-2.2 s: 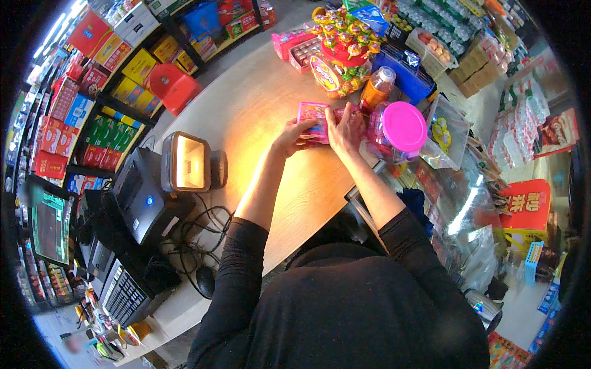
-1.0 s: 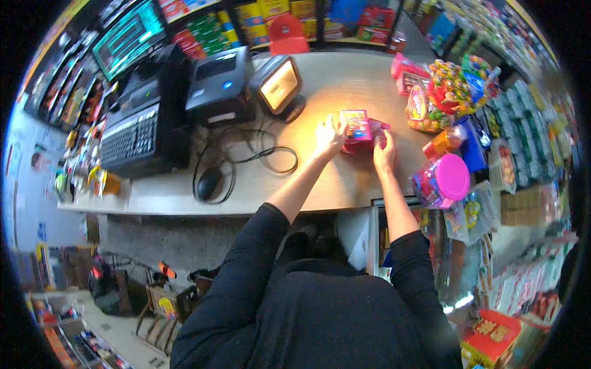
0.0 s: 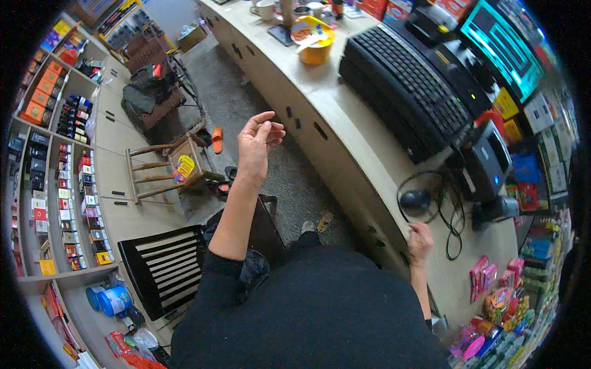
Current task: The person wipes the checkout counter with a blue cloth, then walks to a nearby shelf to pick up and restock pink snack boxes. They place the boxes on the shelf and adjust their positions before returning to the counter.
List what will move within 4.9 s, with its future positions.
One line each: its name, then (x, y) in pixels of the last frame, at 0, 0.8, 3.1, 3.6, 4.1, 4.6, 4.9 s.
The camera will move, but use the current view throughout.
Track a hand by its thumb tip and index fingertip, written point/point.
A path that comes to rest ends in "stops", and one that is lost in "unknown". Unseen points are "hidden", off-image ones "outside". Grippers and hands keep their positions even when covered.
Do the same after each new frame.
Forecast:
left hand: (267, 123)/(272, 115) (142, 120)/(140, 116) (143, 2)/(143, 0) outside outside outside outside
right hand: (414, 230)/(413, 225) (249, 109)/(240, 109) outside outside outside outside outside

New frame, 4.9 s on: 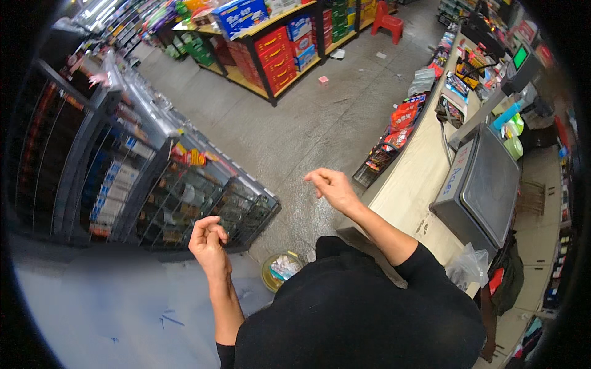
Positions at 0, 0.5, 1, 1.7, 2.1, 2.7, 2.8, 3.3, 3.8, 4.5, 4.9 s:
left hand: (218, 232)/(216, 219) (225, 136)/(228, 134) (267, 40)/(273, 47) (353, 6)/(361, 0) outside outside outside outside outside (448, 0)/(451, 1) (465, 14)/(467, 15)
right hand: (310, 177)/(305, 182) (283, 111)/(278, 117) (298, 56)/(295, 63) (382, 42)/(378, 44) (392, 16)/(390, 19) (413, 13)/(412, 14) (419, 14)/(417, 16) (425, 3)/(424, 4) (436, 5)/(436, 6) (468, 19)/(468, 21) (486, 33)/(493, 35)

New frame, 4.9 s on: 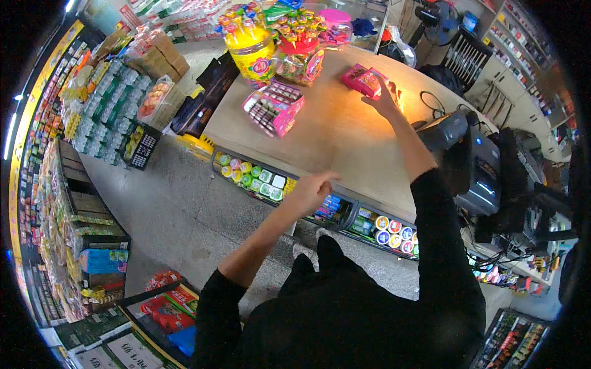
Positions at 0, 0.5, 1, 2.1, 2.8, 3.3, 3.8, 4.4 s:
pink cartoon snack box: (368, 82) (349, 107) (310, 146) (260, 182) (265, 210) (302, 272) (300, 274) (316, 300)
pink cartoon snack box: (382, 93) (382, 93) (370, 91) (269, 162) (286, 206) (323, 279) (325, 281) (341, 309)
pink cartoon snack box: (353, 77) (353, 77) (353, 77) (351, 77) (325, 206) (339, 274) (335, 264) (348, 279)
left hand: (325, 187)/(335, 178) (331, 153)/(334, 146) (306, 145)/(310, 139) (244, 175)/(254, 161) (249, 196)/(275, 191) (292, 261)/(331, 258) (289, 267)/(327, 256) (305, 295)/(337, 282)
right hand: (362, 100)/(374, 76) (348, 126)/(355, 91) (360, 87)/(389, 74) (336, 80)/(361, 69) (330, 216)/(319, 198) (332, 293)/(347, 269) (359, 323)/(359, 312) (355, 337)/(355, 328)

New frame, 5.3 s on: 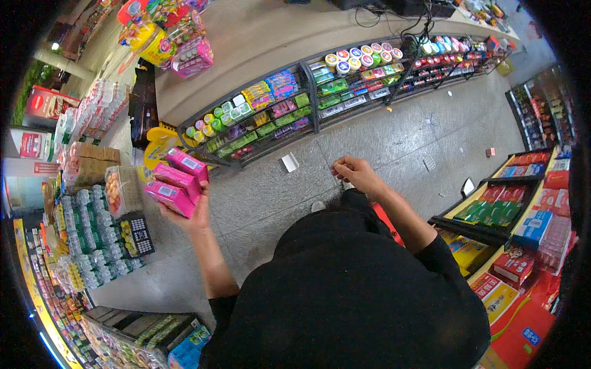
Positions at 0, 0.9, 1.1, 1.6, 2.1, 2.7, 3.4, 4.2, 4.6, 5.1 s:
pink cartoon snack box: (170, 198) (290, 128) (302, 132) (312, 126) (311, 127) (314, 130) (317, 132) (307, 150) (313, 144) (311, 126)
pink cartoon snack box: (177, 179) (302, 116) (313, 122) (323, 121) (323, 123) (326, 125) (330, 128) (317, 141) (325, 136) (322, 116)
pink cartoon snack box: (187, 164) (313, 110) (325, 116) (334, 118) (335, 120) (337, 122) (340, 123) (323, 98) stops
left hand: (156, 202)/(164, 175) (272, 130)/(288, 115) (286, 130)/(299, 121) (302, 120)/(311, 119) (302, 120)/(313, 120) unknown
right hand: (335, 166)/(333, 170) (351, 117)/(347, 111) (332, 107)/(325, 100) (322, 100)/(318, 99) (333, 96)/(337, 89) (353, 88)/(353, 85) (344, 113)/(340, 119) (327, 90)/(325, 92) (326, 86)/(323, 80) (333, 94)/(331, 90)

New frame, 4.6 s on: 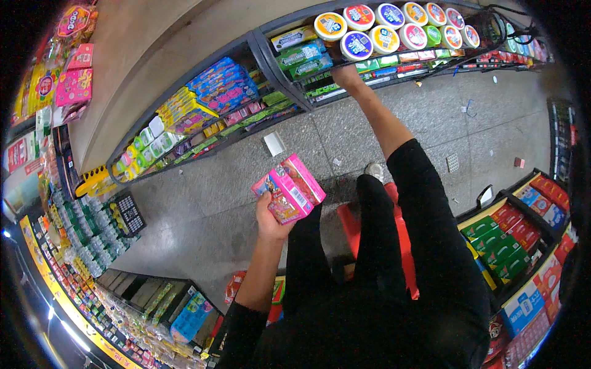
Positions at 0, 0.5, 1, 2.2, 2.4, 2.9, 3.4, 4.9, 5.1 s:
pink cartoon snack box: (284, 195) (279, 169) (292, 159) (347, 156) (354, 158) (352, 192) (354, 118) hidden hidden
pink cartoon snack box: (306, 178) (302, 147) (312, 118) (328, 209) (341, 214) (309, 169) (283, 200) (299, 188) (300, 188)
left hand: (265, 191)/(279, 175) (258, 164)/(273, 150) (274, 152)/(264, 123) (282, 163)/(317, 158) (324, 178)/(328, 160) (336, 197)/(330, 182) (284, 196)/(283, 192) (291, 198)/(292, 190) (292, 196)/(293, 189)
right hand: (324, 59)/(320, 48) (336, 76)/(333, 67) (335, 139)/(320, 136) (380, 166)/(376, 162) (393, 152)/(399, 123) (368, 184)/(347, 147) (361, 124)/(358, 115) (319, 64)/(317, 48) (318, 64)/(316, 47)

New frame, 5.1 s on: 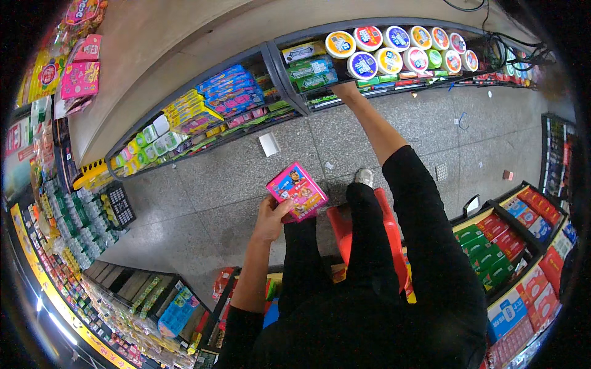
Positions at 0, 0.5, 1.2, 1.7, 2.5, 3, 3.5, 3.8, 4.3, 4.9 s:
pink cartoon snack box: hidden (319, 210) (305, 223) (311, 217) (302, 212) (296, 209) (291, 202) (291, 249) hidden hidden
pink cartoon snack box: (297, 192) (312, 185) (301, 199) (304, 192) (302, 190) (290, 181) (244, 192) (245, 237) (302, 298) (286, 285)
pink cartoon snack box: (320, 99) (320, 99) hidden hidden (327, 103) (321, 214) (246, 270) (221, 337) outside (275, 334)
green gum pack: hidden hidden hidden hidden hidden (313, 83) (313, 83) (320, 88) (329, 94) hidden
left hand: (290, 200)/(290, 192) (306, 193)/(304, 184) (294, 206)/(294, 199) (297, 201)/(297, 192) (293, 197)/(293, 184) (295, 201)/(301, 182) (231, 243)/(255, 197) (235, 300)/(265, 241) (267, 346)/(304, 290) (262, 334)/(288, 282)
right hand: (320, 73)/(320, 57) (331, 179)/(321, 166) (324, 69)/(323, 56) (323, 68)/(317, 56) (328, 101)/(328, 99) (327, 200)/(331, 176) (298, 127)/(290, 108) (321, 77)/(308, 57) (333, 109)/(333, 96) (320, 74)/(321, 73)

